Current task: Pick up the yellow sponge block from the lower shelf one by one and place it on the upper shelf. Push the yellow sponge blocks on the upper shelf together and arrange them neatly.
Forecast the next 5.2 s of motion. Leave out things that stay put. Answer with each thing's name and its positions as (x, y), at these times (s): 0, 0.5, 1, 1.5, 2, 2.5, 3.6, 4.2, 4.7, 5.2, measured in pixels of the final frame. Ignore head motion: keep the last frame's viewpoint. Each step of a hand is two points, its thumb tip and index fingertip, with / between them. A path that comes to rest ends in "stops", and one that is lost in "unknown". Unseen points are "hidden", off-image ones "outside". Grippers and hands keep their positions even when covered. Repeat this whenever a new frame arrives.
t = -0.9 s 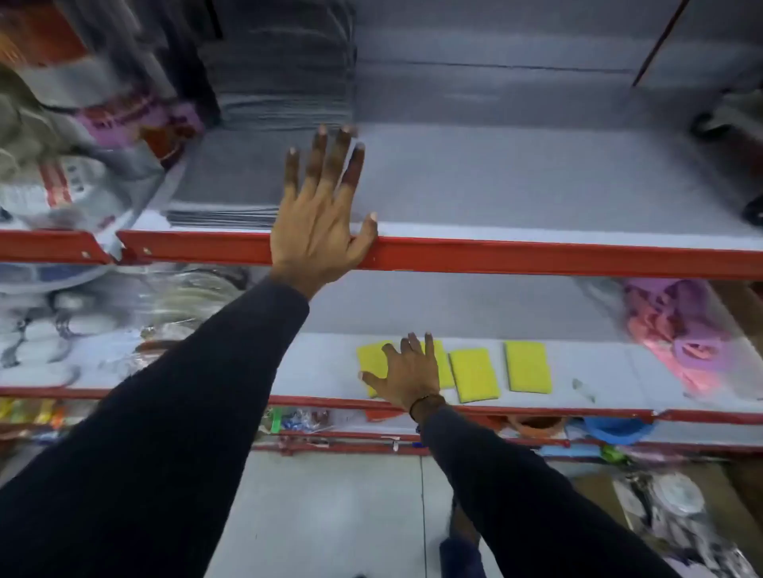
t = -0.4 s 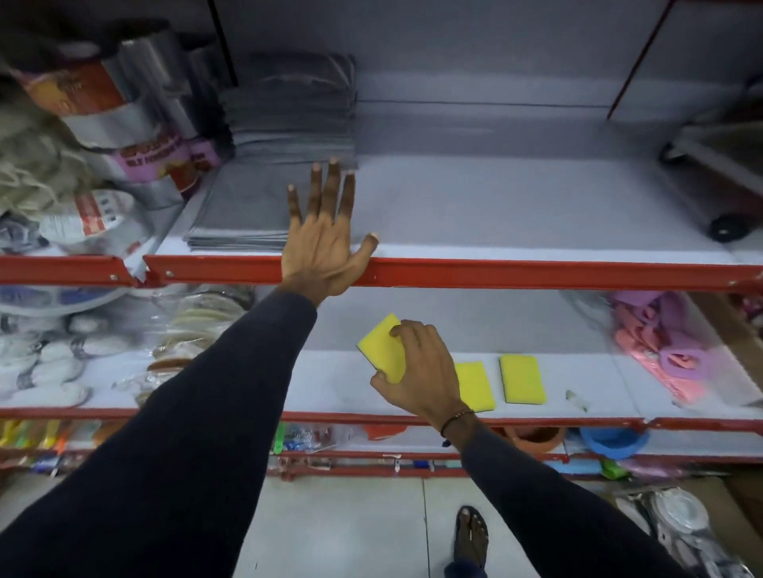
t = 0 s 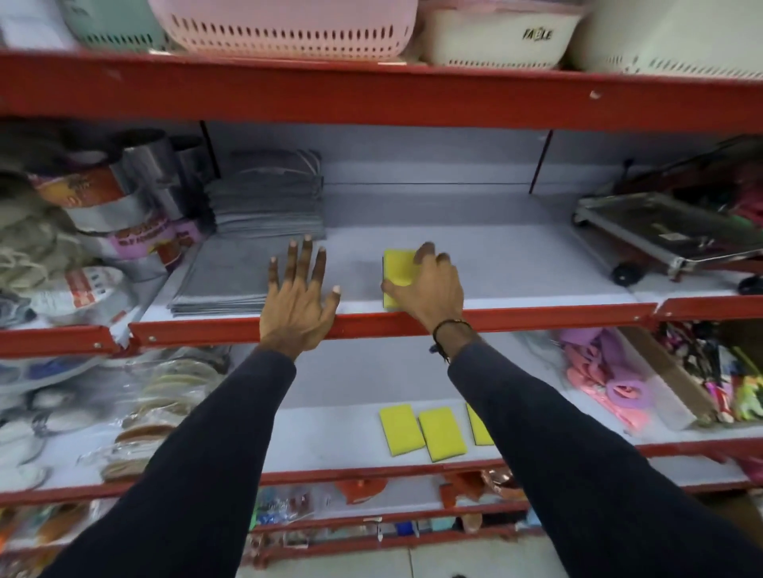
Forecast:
yellow sponge block: (401, 277) (403, 293) stops
yellow sponge block: (402, 429) (402, 429) (363, 398) (445, 288) (446, 292) stops
yellow sponge block: (442, 434) (442, 434) (442, 434) (442, 434) (442, 434) (497, 301) (499, 289) stops
yellow sponge block: (482, 425) (482, 425) (482, 425) (482, 425) (482, 425) (482, 425) (506, 388) (548, 289) (555, 291) (555, 291)
left hand: (334, 287)/(317, 248) (335, 289)/(320, 249) (334, 287)/(327, 248) (334, 290)/(326, 249) (335, 290)/(330, 252) (336, 289)/(330, 251) (334, 290)/(330, 252) (336, 295)/(329, 258) (410, 362)/(405, 313) (416, 350)/(417, 292)
right hand: (382, 285)/(417, 262) (393, 403)/(408, 398) (360, 424)/(374, 403) (430, 284)/(460, 291) (422, 448)/(441, 430) (474, 314)/(502, 308) (488, 418)/(512, 410) (543, 299)/(557, 300) (460, 330)/(448, 298) (495, 310)/(499, 283)

